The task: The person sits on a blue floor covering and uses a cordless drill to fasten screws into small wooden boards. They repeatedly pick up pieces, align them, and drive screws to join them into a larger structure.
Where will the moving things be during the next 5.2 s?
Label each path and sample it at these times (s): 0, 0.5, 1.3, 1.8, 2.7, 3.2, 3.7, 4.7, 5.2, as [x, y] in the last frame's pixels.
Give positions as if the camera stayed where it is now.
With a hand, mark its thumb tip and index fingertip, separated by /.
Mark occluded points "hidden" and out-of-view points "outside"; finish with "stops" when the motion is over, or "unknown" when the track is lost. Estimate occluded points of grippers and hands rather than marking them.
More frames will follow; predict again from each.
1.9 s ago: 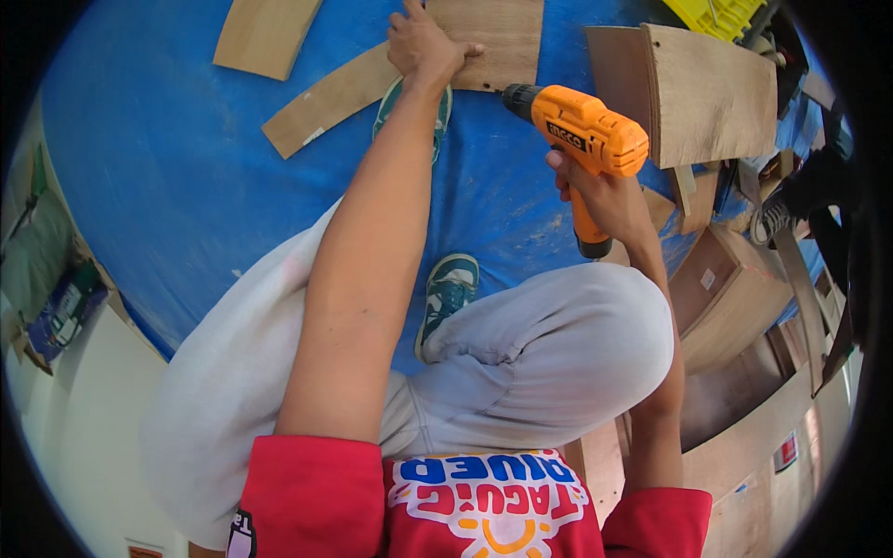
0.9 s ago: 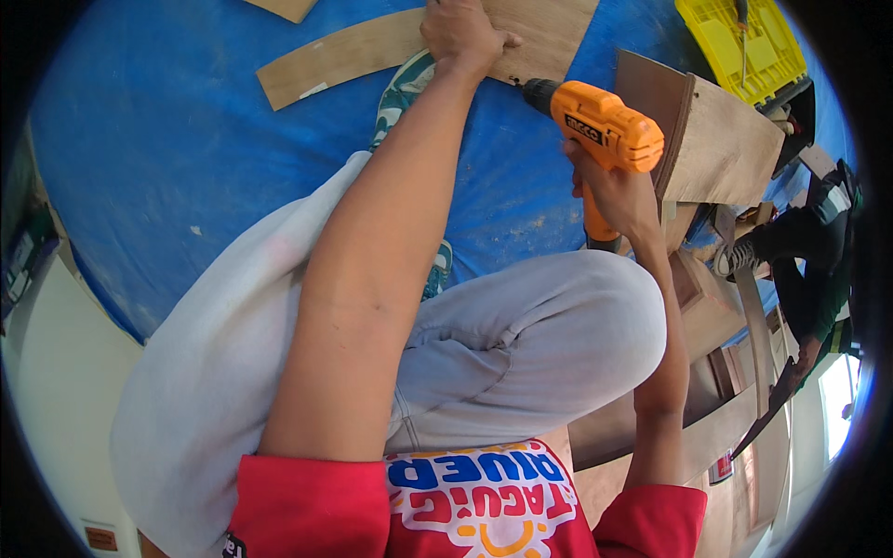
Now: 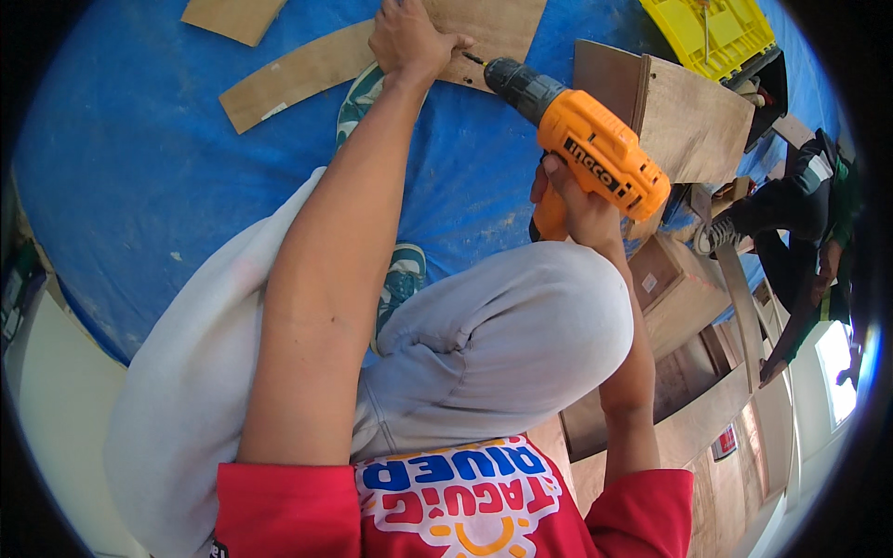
orange cordless drill: [589, 156] [600, 148] [572, 120] [567, 103] [569, 100] [615, 149] [570, 227] [692, 298] [713, 302]
small black screw: [469, 81] [469, 81] [469, 81] [469, 81] [468, 80] [469, 77] [482, 74] [649, 173] [649, 175]
left hand: [464, 37]/outside [614, 98]/[560, 108] [448, 34]/outside [447, 27]/outside [449, 26]/outside [466, 66]/[456, 47] [502, 77]/[489, 75] [646, 171]/[642, 160] [643, 178]/[638, 166]
right hand: [542, 163]/[545, 146] [554, 156]/[554, 142] [551, 157]/[548, 141] [552, 142]/[546, 131] [543, 136]/[546, 135] [581, 175]/[576, 162] [541, 246]/[550, 222] [665, 301]/[666, 276] [689, 306]/[683, 285]

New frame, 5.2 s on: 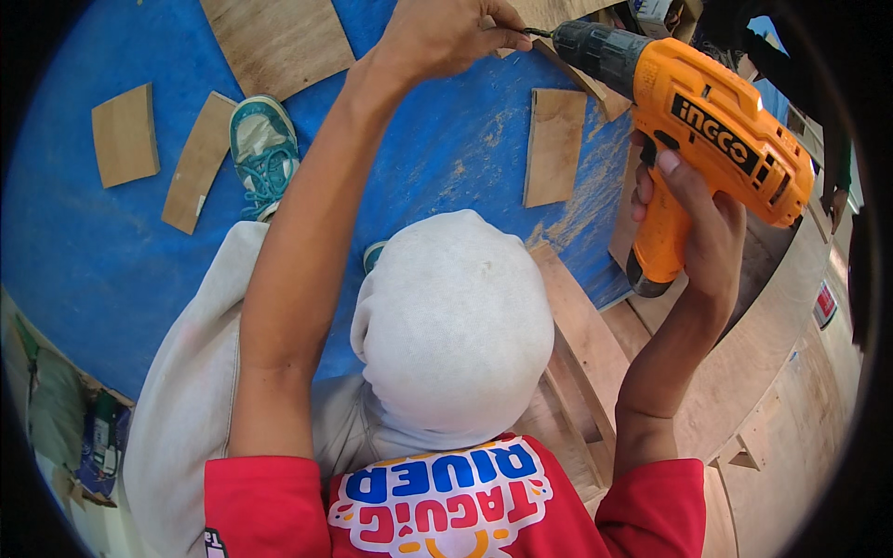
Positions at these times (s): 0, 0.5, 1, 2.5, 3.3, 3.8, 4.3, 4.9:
orange cordless drill: [698, 128] [701, 111] [693, 103] [712, 111] [691, 143] [685, 141] [679, 150] [475, 153]
small black screw: [522, 31] [517, 33] [503, 29] [495, 38] [517, 53] [516, 53] hidden hidden
left hand: [519, 38]/[509, 32] [520, 45]/[517, 31] [515, 35]/[510, 28] [474, 43]/[527, 46] [480, 42]/[518, 39] [486, 43]/[500, 47] [472, 39]/[480, 27] [445, 77]/[438, 67]
right hand: [659, 152]/[645, 129] [658, 135]/[646, 125] [642, 130]/[644, 119] [654, 146]/[661, 130] [643, 177]/[646, 157] [637, 180]/[642, 162] [626, 178]/[627, 167] [495, 169]/[515, 136]

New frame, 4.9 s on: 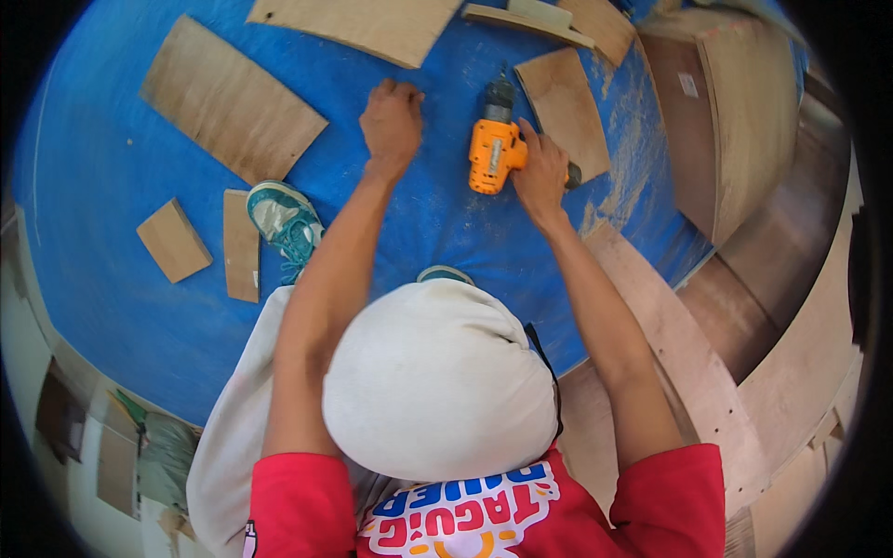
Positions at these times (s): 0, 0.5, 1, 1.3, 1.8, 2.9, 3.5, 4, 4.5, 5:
orange cordless drill: [498, 151] [504, 157] [504, 157] [504, 157] [504, 157] [504, 157] [504, 157] [504, 157] [514, 147] [540, 147]
left hand: [421, 95]/[410, 88] [297, 103]/[299, 97] [396, 20]/[404, 10] [408, 28]/[418, 15] [410, 33]/[419, 18] [411, 44]/[412, 33] [404, 48]/[412, 39] [412, 48]/[411, 43] [411, 51]/[413, 41] [408, 45]/[400, 32]
right hand: [517, 163]/[522, 123] [399, 80]/[425, 33] [401, 59]/[406, 24] [402, 53]/[407, 21] [402, 52]/[410, 20] [406, 59]/[418, 19] [410, 54]/[416, 36] [414, 58]/[417, 51] [506, 160]/[511, 114] [520, 169]/[528, 131]

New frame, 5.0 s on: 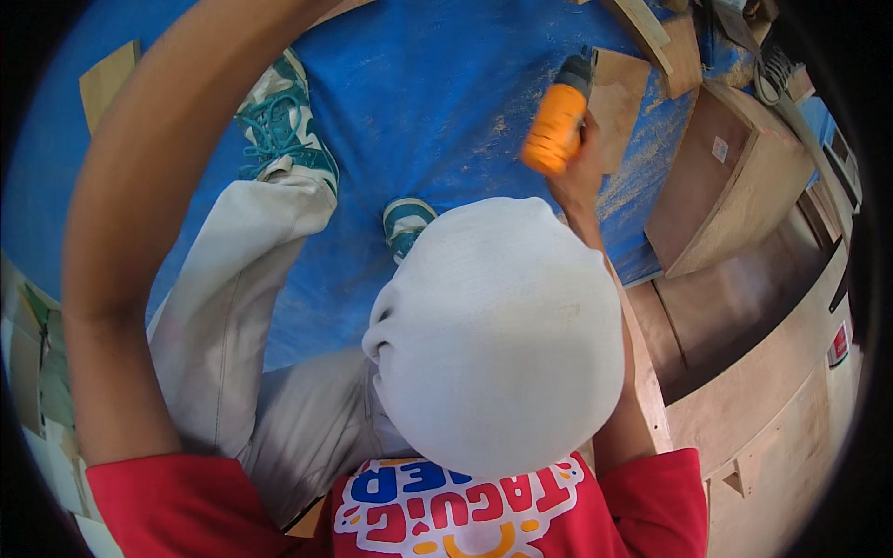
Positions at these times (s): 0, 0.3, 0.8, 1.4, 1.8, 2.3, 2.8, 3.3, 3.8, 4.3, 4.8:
orange cordless drill: [558, 123] [742, 210] [825, 164] [827, 148] [829, 167] [834, 159] hidden hidden hidden hidden hidden
right hand: [548, 138]/[576, 109] [694, 214]/[684, 174] [806, 192]/[788, 140] [794, 179]/[786, 152] [772, 180]/[775, 147] [780, 174]/[773, 140] [783, 175]/[778, 137] [784, 176]/[779, 143] [787, 170]/[780, 149] [791, 168]/[786, 145] [793, 160]/[789, 150]

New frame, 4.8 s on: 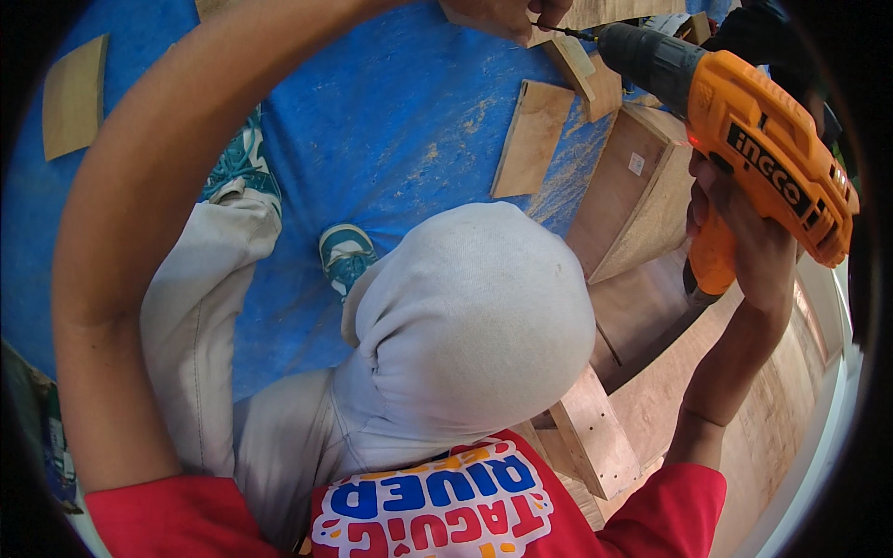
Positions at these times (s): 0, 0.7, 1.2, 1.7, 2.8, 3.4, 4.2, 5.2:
left hand: [521, 23]/[541, 18] [517, 15]/[543, 13] [522, 16]/[545, 13] [526, 32]/[525, 20] [518, 32]/[525, 20] [517, 22]/[535, 16] [521, 20]/[535, 15] [533, 35]/[522, 19]
right hand: [701, 166]/[699, 159] [699, 163]/[700, 156] [698, 162]/[700, 152] [692, 173]/[698, 148] [699, 184]/[698, 157] [699, 176]/[698, 152] [701, 173]/[701, 155] [693, 195]/[688, 170]

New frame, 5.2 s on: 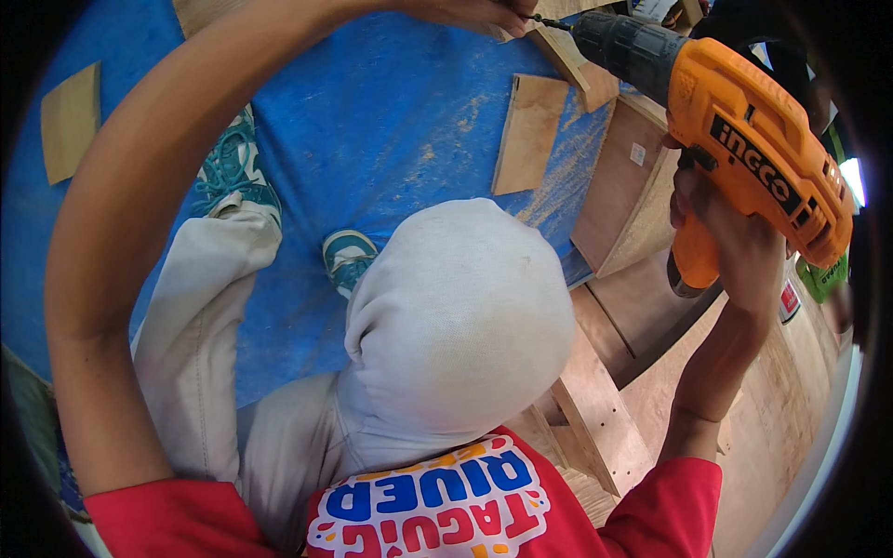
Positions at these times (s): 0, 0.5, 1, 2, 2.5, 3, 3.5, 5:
orange cordless drill: [737, 135] [742, 121] [739, 116] [742, 112] [742, 108] stops
left hand: [510, 28]/[499, 13] [509, 29]/[502, 11] [513, 29]/[507, 16] [511, 13]/[507, 6] [510, 13]/[506, 5] [513, 14]/[507, 6] [514, 14]/[508, 4] [495, 8]/[503, 5]
right hand: [688, 180]/[681, 154] [694, 163]/[686, 136] [690, 167]/[688, 140] [694, 154]/[692, 134] [693, 156]/[692, 131] [694, 152]/[690, 132] [685, 145]/[689, 124] [696, 145]/[692, 130]

